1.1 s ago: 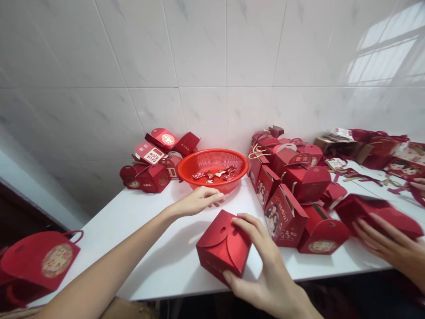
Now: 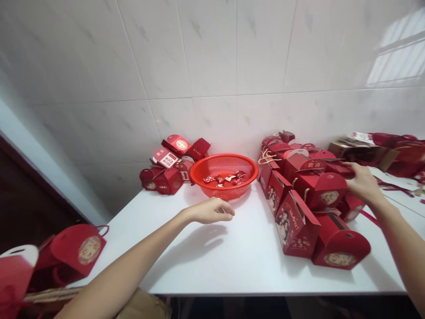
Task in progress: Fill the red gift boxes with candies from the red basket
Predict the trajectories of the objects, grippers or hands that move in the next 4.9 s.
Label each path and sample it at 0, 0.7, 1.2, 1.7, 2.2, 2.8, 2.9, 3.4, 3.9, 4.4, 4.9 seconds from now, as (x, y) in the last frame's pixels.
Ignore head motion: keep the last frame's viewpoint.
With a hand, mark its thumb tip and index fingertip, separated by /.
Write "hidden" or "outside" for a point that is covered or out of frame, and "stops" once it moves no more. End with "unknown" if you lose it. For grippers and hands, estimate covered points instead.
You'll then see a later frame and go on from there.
red gift box with gold emblem and cord: (169, 181) (169, 181) (171, 182) (211, 217) (235, 219) (232, 222) (231, 222) (229, 216) (229, 221) (234, 220) (231, 214)
left hand: (231, 218)/(233, 219) (184, 169)/(186, 166) (172, 176)/(174, 176) (210, 194)/(222, 185) (218, 223)/(220, 231) (223, 233)/(241, 224) (224, 238)/(241, 216) (233, 242)/(229, 217) (239, 225)/(226, 215) (225, 180)/(224, 184) (234, 191)/(243, 187)

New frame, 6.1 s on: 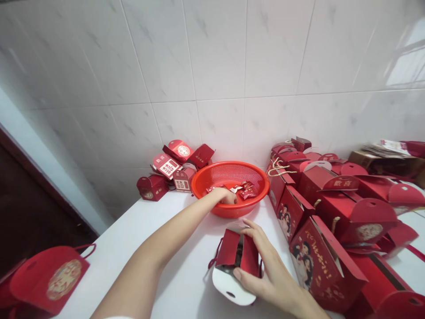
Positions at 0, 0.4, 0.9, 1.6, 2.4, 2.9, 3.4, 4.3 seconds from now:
red gift box with gold emblem and cord: (237, 261) (237, 263) (238, 264) (239, 271) (239, 269) (237, 283) (238, 268) (235, 270)
handful of red wrapped candies: (231, 198) (235, 198) (234, 197) (245, 250) (234, 284) (234, 284) (234, 284) hidden
left hand: (228, 213)/(234, 211) (232, 211)/(238, 211) (230, 207)/(236, 208) (245, 249)/(256, 243) (221, 281)/(231, 249) (214, 286)/(238, 263) unknown
right hand: (235, 271)/(238, 234) (235, 272)/(236, 235) (236, 271)/(236, 236) (245, 257)/(247, 232) (248, 262)/(249, 230) (254, 281)/(247, 260) (246, 268)/(243, 228) (245, 274)/(241, 231)

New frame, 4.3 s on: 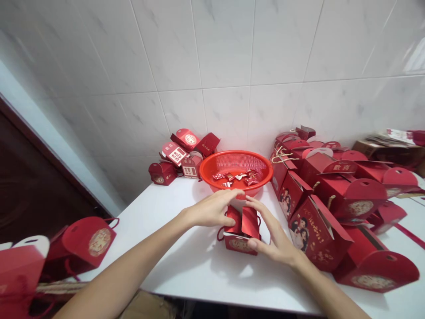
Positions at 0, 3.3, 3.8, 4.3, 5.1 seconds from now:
red gift box with gold emblem and cord: (242, 229) (387, 234) stops
red gift box with gold emblem and cord: (162, 173) (162, 173) (169, 162) (178, 147) (233, 223)
left hand: (236, 223)/(246, 198) (176, 167)/(174, 164) unknown
right hand: (249, 235)/(245, 205) (295, 235)/(293, 213) (256, 217)/(251, 200) (252, 217)/(249, 200) (233, 245)/(234, 204)

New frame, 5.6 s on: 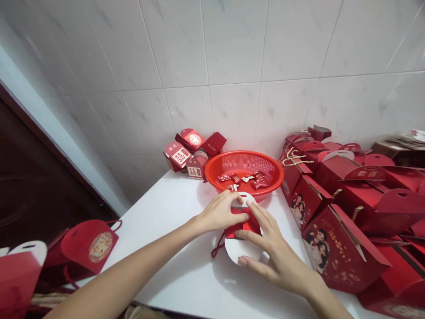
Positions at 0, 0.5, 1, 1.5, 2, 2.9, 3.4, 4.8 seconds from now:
red gift box with gold emblem and cord: (242, 229) (246, 224) (252, 227) (243, 236) (247, 229) (249, 228) stops
left hand: (248, 217)/(246, 209) (245, 207)/(248, 215) (232, 216)/(237, 211) (223, 243)/(233, 213) (230, 239)/(232, 214) (264, 194)/(270, 184) (243, 190)/(245, 185) unknown
right hand: (242, 261)/(235, 239) (244, 247)/(246, 229) (259, 228)/(266, 205) (253, 243)/(256, 211) (258, 234)/(259, 211) (253, 237)/(252, 215) (253, 238)/(251, 217) (254, 237)/(250, 219)

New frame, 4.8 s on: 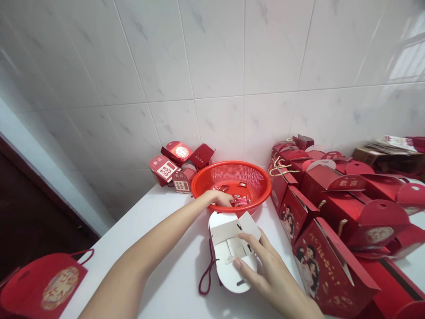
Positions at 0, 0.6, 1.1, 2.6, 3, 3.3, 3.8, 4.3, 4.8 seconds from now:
handful of red wrapped candies: hidden (226, 197) (226, 196) (226, 194) (223, 191) (221, 188) (233, 221) (226, 250) (226, 250)
right hand: (238, 260)/(234, 238) (238, 260)/(234, 239) (238, 260)/(234, 241) (238, 260)/(234, 241) (238, 260)/(233, 242) (239, 261)/(238, 230) (237, 261)/(242, 219) (238, 261)/(242, 222) (237, 263)/(238, 226)

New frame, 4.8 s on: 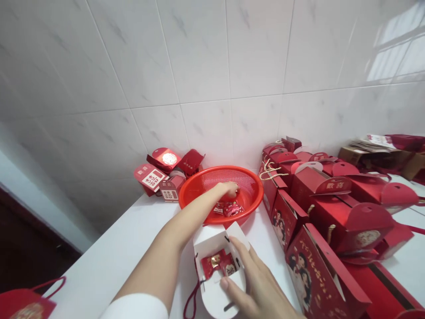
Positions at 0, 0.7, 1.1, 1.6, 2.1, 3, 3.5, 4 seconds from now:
red gift box with gold emblem and cord: (220, 268) (217, 270) (217, 270) (217, 274) (217, 276) (214, 285) (223, 306) (223, 303)
small bunch of red wrapped candies: (232, 208) (232, 202) (229, 193) (211, 198) (202, 232) hidden hidden hidden
left hand: (244, 188)/(243, 188) (236, 206)/(240, 201) (227, 202)/(232, 200) (220, 210)/(221, 204) (202, 255)/(205, 243) (201, 269)/(206, 238) (214, 306)/(212, 282) (225, 310)/(213, 277)
right hand: (226, 282)/(227, 238) (223, 283)/(222, 246) (223, 283)/(222, 249) (222, 283)/(221, 252) (226, 279)/(226, 243) (225, 309)/(220, 258) (229, 272)/(227, 252) (234, 263)/(231, 244)

